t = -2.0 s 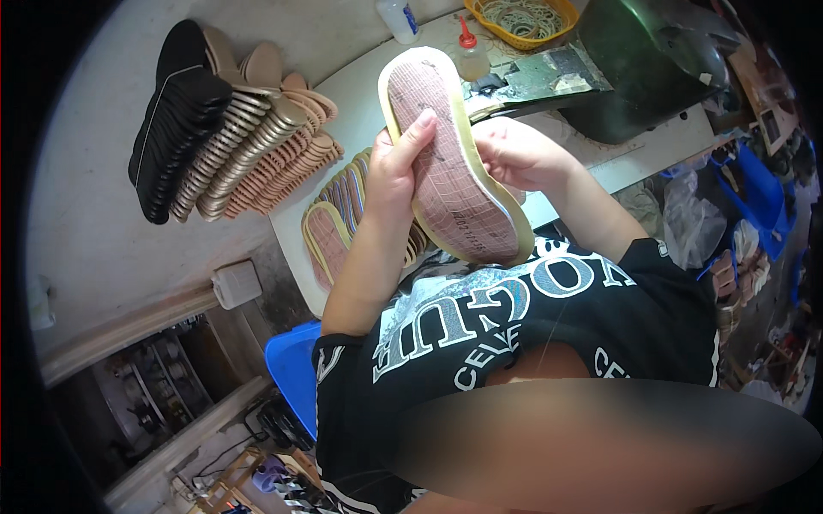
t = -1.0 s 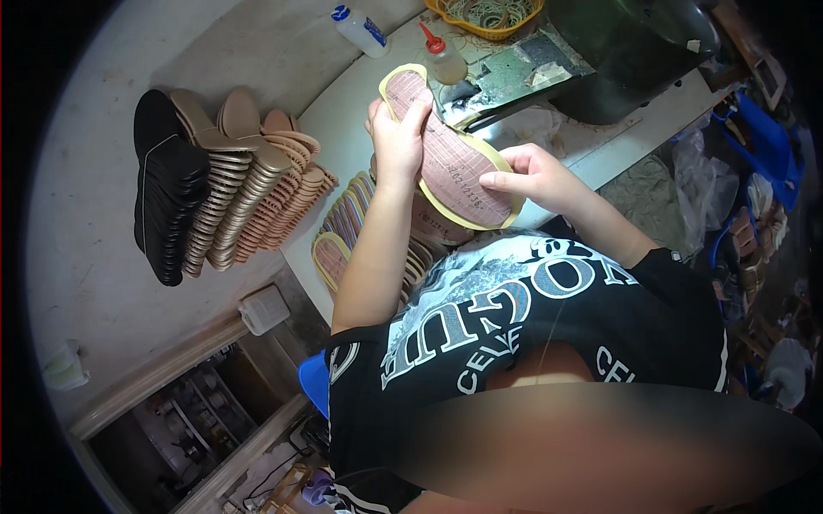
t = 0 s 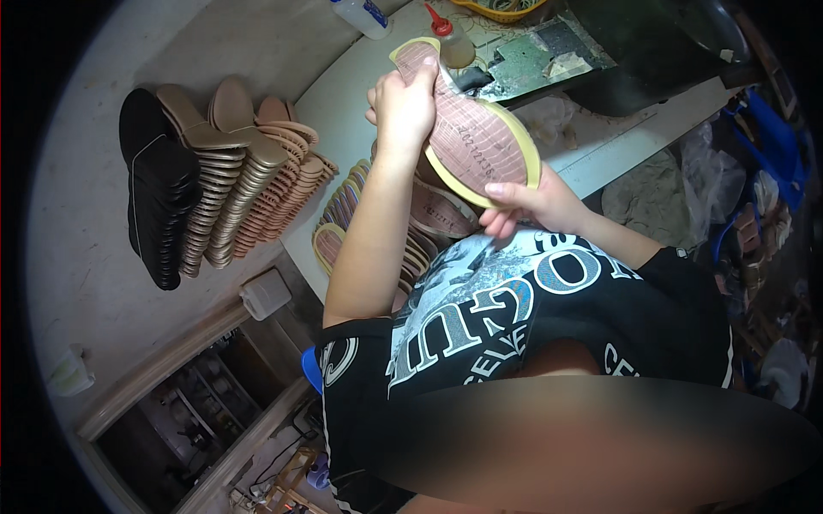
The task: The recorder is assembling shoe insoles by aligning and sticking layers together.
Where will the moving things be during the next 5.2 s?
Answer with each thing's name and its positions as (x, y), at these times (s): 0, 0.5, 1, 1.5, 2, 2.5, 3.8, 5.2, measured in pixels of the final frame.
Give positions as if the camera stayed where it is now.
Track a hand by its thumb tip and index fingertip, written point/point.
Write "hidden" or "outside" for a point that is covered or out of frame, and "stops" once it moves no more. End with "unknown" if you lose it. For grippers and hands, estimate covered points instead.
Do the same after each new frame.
pink insole with yellow edging: (460, 126) (432, 114) (392, 168) (416, 180) (401, 200) (395, 228) (422, 179) (448, 188)
left hand: (431, 62)/(414, 82) (403, 58)/(403, 65) (376, 151)/(393, 128) (408, 162)/(413, 143) (416, 213)/(417, 182) (441, 249)/(418, 207) (410, 158)/(412, 140) (454, 179)/(441, 158)
right hand: (491, 193)/(482, 194) (465, 153)/(452, 161) (465, 226)/(458, 224) (493, 188)/(488, 171) (504, 222)/(489, 201) (508, 236)/(491, 216) (483, 156)/(481, 148) (508, 181)/(502, 170)

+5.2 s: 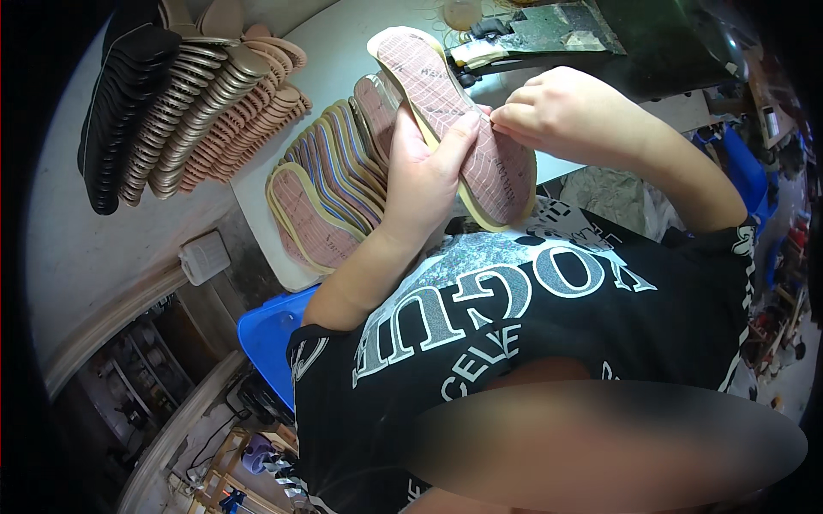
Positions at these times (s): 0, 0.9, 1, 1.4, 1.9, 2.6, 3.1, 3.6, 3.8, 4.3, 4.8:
pink insole with yellow edging: (457, 128) (467, 89) (468, 86) (466, 77) (451, 64) (444, 70) (425, 79) (397, 79) (397, 83) (477, 105) (469, 79)
left hand: (472, 116)/(456, 95) (449, 38)/(445, 49) (451, 35)/(445, 45) (449, 23)/(446, 38) (449, 22)/outside (461, 65)/(447, 59) (455, 58)/(435, 64) (435, 41)/(428, 52) (430, 44)/(414, 57) (460, 55)/(439, 93) (449, 41)/(424, 70)
right hand: (520, 135)/(517, 122) (509, 146)/(485, 143) (506, 143)/(483, 138) (504, 129)/(480, 137) (489, 85)/(463, 99) (520, 68)/(480, 89) (504, 59)/(476, 83) (476, 39)/(454, 52) (472, 36)/(454, 51) (469, 93)/(457, 99) (482, 139)/(476, 144)

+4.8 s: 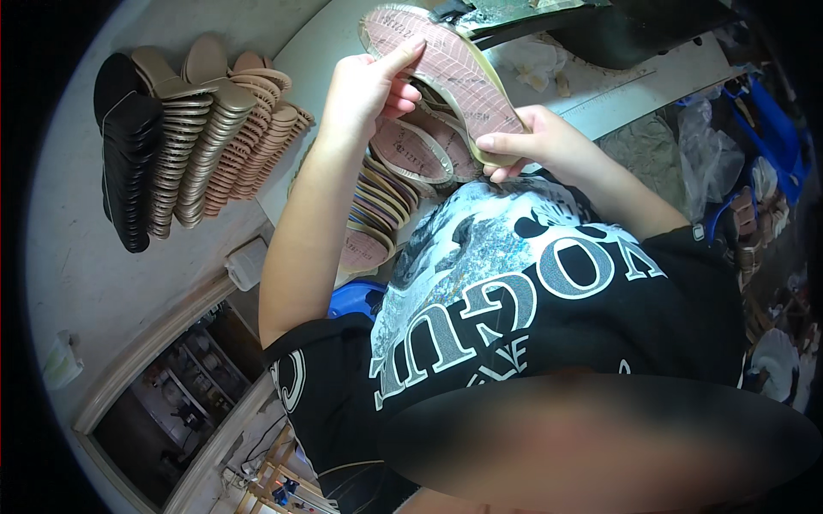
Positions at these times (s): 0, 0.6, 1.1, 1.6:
pink insole with yellow edging: (457, 77) (440, 49) (444, 52) (403, 53)
left hand: (425, 42)/(410, 75) (391, 15)/(359, 42) (446, 51)/(428, 28) (433, 58)/(414, 44)
right hand: (479, 140)/(478, 143) (467, 75)/(456, 91) (475, 67)/(456, 83) (480, 67)/(456, 84)

